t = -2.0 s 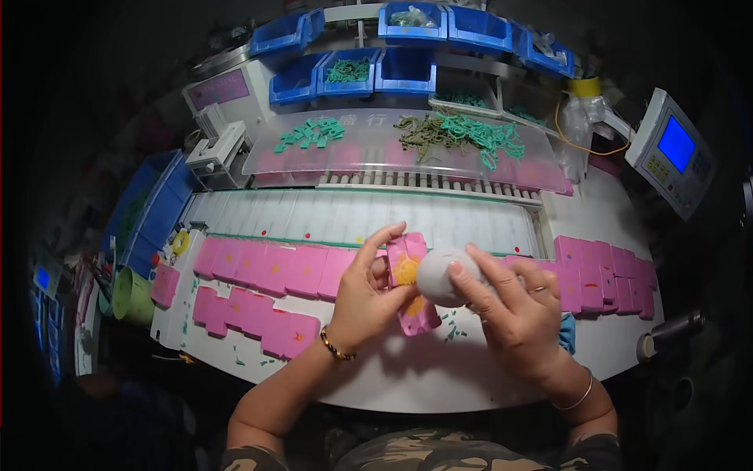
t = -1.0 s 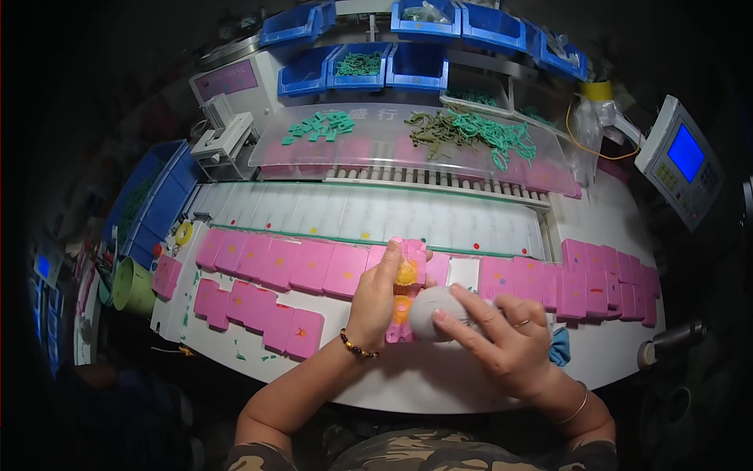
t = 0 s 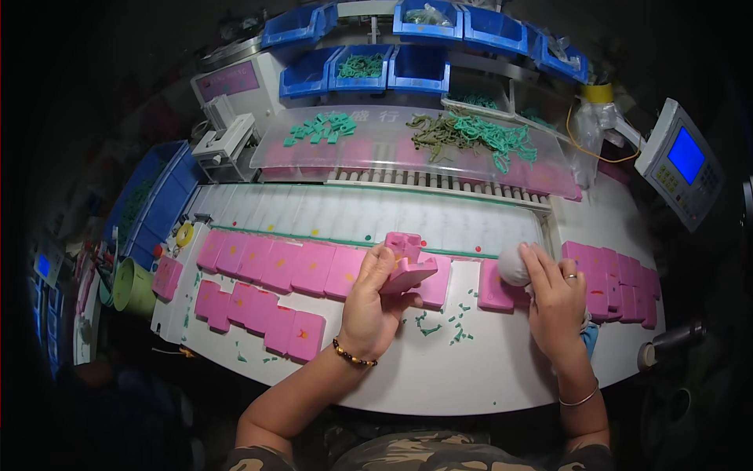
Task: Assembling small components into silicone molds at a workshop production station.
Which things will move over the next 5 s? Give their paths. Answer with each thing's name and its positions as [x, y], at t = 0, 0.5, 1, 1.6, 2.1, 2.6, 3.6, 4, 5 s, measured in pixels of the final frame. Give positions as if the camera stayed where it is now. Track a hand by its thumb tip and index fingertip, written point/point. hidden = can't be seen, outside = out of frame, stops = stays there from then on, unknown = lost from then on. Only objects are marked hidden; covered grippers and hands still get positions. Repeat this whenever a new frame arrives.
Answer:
grey cloth powder pouch: [527, 276] [552, 292] stops
pink silicone mold: [407, 266] [473, 298] [470, 311] [420, 239] [325, 198] [326, 189] stops
pink silicone mold: [306, 336] [306, 336] [306, 336] [306, 336] [306, 336] [327, 346] [354, 352] [360, 352] [467, 340]
left hand: [377, 249]/[399, 247] [428, 291]/[455, 285] [447, 323]/[444, 298] [415, 262]/[402, 245] [328, 209]/[309, 197] [301, 372]/[314, 323] [313, 364]/[337, 318] [318, 367]/[340, 315] [448, 372]/[465, 287]
right hand: [537, 290]/[530, 249] [460, 311]/[465, 274] [456, 338]/[465, 310] [492, 305]/[511, 254] [542, 300]/[560, 259] [572, 285]/[583, 255] [661, 209]/[669, 199] [658, 206]/[663, 197] [459, 370]/[455, 316]

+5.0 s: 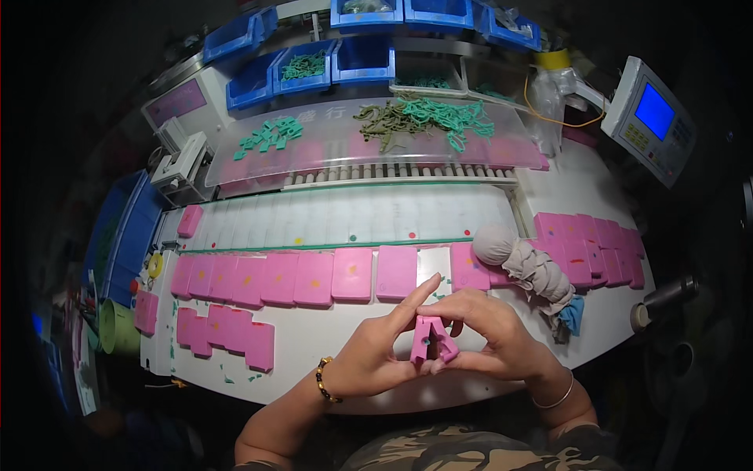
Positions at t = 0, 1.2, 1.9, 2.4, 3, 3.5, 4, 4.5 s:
pink silicone mold: [432, 341] [389, 353] [384, 346] [383, 341] [377, 340] [373, 327] [399, 355] [400, 347]
small green wax ring piece: hidden [398, 322] [398, 327] [397, 330] [391, 316] [402, 322] [427, 284] [427, 292]
left hand: [433, 366]/[435, 277] [398, 280]/[393, 303] [391, 283]/[400, 289] [379, 277]/[391, 281] [368, 278]/[382, 282] [365, 266]/[382, 272] [421, 292]/[439, 299] [412, 290]/[425, 303]
right hand: [442, 364]/[428, 310] [426, 320]/[418, 296] [410, 323]/[416, 302] [408, 319]/[407, 301] [393, 335]/[381, 291] [403, 334]/[394, 305] [442, 299]/[443, 288] [445, 316]/[443, 309]

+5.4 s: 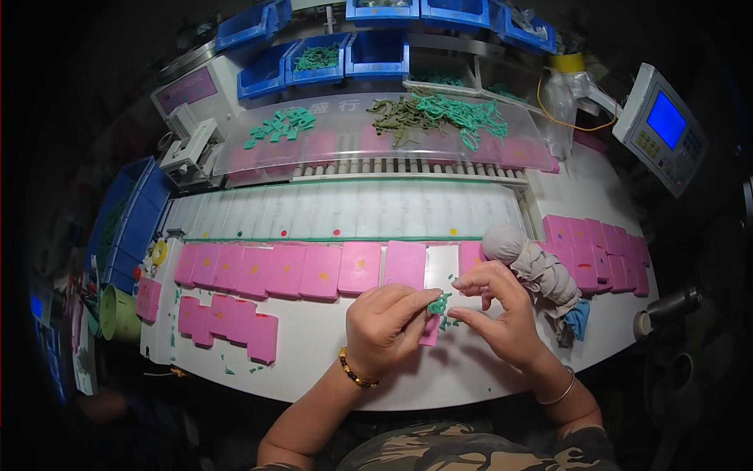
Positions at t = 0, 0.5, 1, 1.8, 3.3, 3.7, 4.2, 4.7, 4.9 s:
grey cloth powder pouch: [539, 272] [539, 272] [539, 272] [539, 272] [520, 259] [450, 299] [457, 296] [521, 290] [521, 290]
pink silicone mold: [428, 331] [429, 335] [420, 338] [413, 245] [417, 301] [416, 307] [393, 304] [416, 307] [429, 311]
small green wax ring piece: [438, 305] [439, 308] [435, 285] hidden hidden hidden hidden hidden hidden
left hand: [424, 308]/[433, 293] [424, 306]/[436, 294] [431, 304]/[429, 299] [424, 187]/[429, 194] [396, 242]/[440, 262] [381, 247]/[426, 257] [369, 254]/[400, 262] [384, 267]/[412, 268] [388, 292]/[422, 285]
right hand: [454, 314]/[460, 288] [451, 314]/[454, 298] [443, 295]/[440, 285] [456, 281]/[457, 252] [535, 282]/[524, 239] [472, 327]/[446, 303] [479, 326]/[452, 298] [441, 351]/[454, 273] [437, 334]/[454, 261]

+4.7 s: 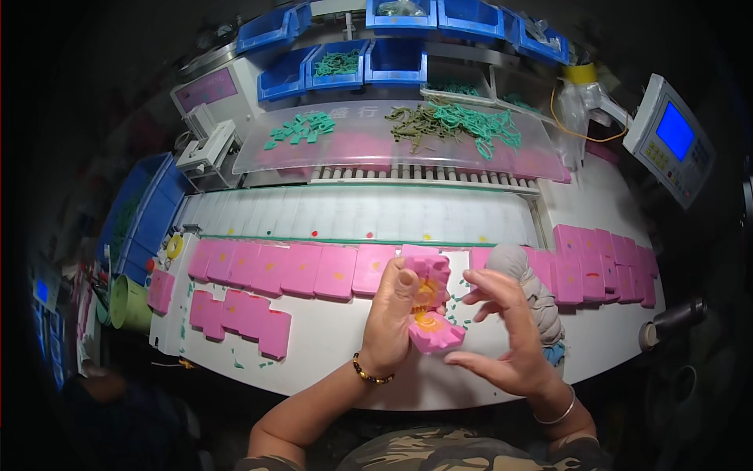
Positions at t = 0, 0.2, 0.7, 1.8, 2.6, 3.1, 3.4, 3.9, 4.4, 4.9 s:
pink silicone mold: [431, 304] [450, 305] [446, 307] [339, 195] [205, 202] stops
pink silicone mold: [274, 333] [274, 333] [274, 333] [274, 333] [316, 337] [423, 347] [427, 313] [394, 306] [397, 330] [381, 317]
small green wax piece: hidden hidden hidden hidden hidden hidden [414, 317] [407, 284] [409, 313] [436, 298]
left hand: [399, 269]/[425, 272] [402, 293]/[434, 289] [437, 327]/[435, 298] [360, 202]/[333, 192] [338, 357]/[313, 343] [420, 373]/[408, 347] [426, 345]/[396, 292] [388, 280]/[394, 264] [391, 275]/[398, 275] [370, 260]/[393, 275]
right hand: [450, 353]/[466, 277] [447, 336]/[466, 265] [450, 335]/[461, 306] [456, 337]/[463, 284] [423, 372]/[414, 327] [423, 372]/[426, 319] [442, 338]/[446, 281] [406, 359]/[407, 335] [421, 326]/[425, 294] [448, 303]/[466, 294]

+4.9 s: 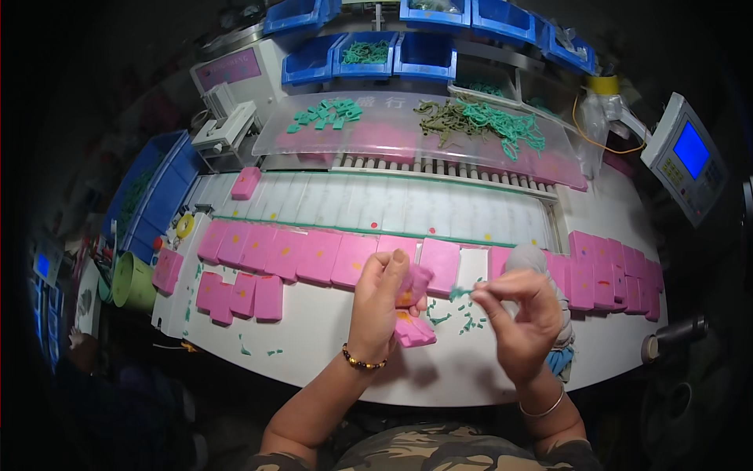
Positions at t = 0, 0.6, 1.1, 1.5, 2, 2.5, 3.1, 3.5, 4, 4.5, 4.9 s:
grey cloth powder pouch: [551, 299] [551, 299] [551, 299] [551, 299] [551, 299] [551, 299] [551, 299] [551, 299] [529, 294] [484, 307] [476, 320]
pink silicone mold: [412, 307] [441, 357] [434, 347] [438, 348] [427, 341] [424, 346] [460, 304] [461, 306] [448, 295] [458, 309] [448, 296]
small green wax piece: [460, 292] [456, 306] [443, 292] [448, 301] [467, 291] hidden hidden hidden hidden hidden hidden
left hand: [394, 250]/[414, 267] [455, 317]/[460, 318] [442, 304]/[450, 304] [449, 311]/[454, 297] [439, 302]/[442, 282] [438, 303]/[445, 292] [423, 265]/[456, 269] [423, 251]/[470, 280] [417, 241]/[455, 256] [418, 248]/[459, 256] [414, 258]/[446, 258]
right hand: [471, 298]/[491, 290] [453, 336]/[471, 331] [472, 310]/[461, 308] [462, 314]/[455, 318] [486, 299]/[492, 293] [541, 109]/[546, 94] [451, 341]/[441, 320] [450, 359]/[434, 339] [522, 324]/[528, 259] [486, 321]/[460, 292] [480, 328]/[450, 305]

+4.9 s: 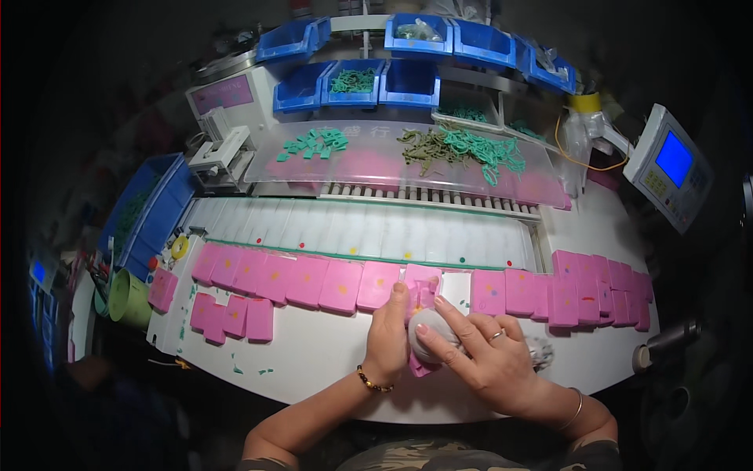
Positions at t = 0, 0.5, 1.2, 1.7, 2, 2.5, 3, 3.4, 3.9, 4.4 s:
grey cloth powder pouch: [454, 339] [518, 299] [534, 316] stops
pink silicone mold: [421, 318] [399, 296] [440, 321] [370, 254] [308, 217] [254, 214] stops
pink silicone mold: [259, 319] [259, 319] [259, 319] [259, 319] [259, 319] [259, 310] [368, 335] [429, 330] [432, 306] [413, 337]
small green wax piece: hidden hidden hidden hidden hidden hidden hidden hidden [435, 303] [410, 316]
left hand: [396, 282]/[429, 281] [376, 264]/[403, 275] [404, 304]/[417, 291] [380, 271]/[366, 248] [322, 224]/[305, 214] [279, 316]/[255, 301] [390, 359]/[365, 319] [427, 361]/[411, 316] [433, 343]/[413, 292] [414, 286]/[426, 298]
right hand: [461, 347]/[429, 326] [518, 318]/[517, 273] [448, 334]/[471, 306] [448, 300]/[472, 242] [441, 305]/[461, 252] [440, 314]/[453, 262] [402, 359]/[408, 297] [423, 359]/[423, 313] [446, 306]/[442, 270] [410, 360]/[420, 283]

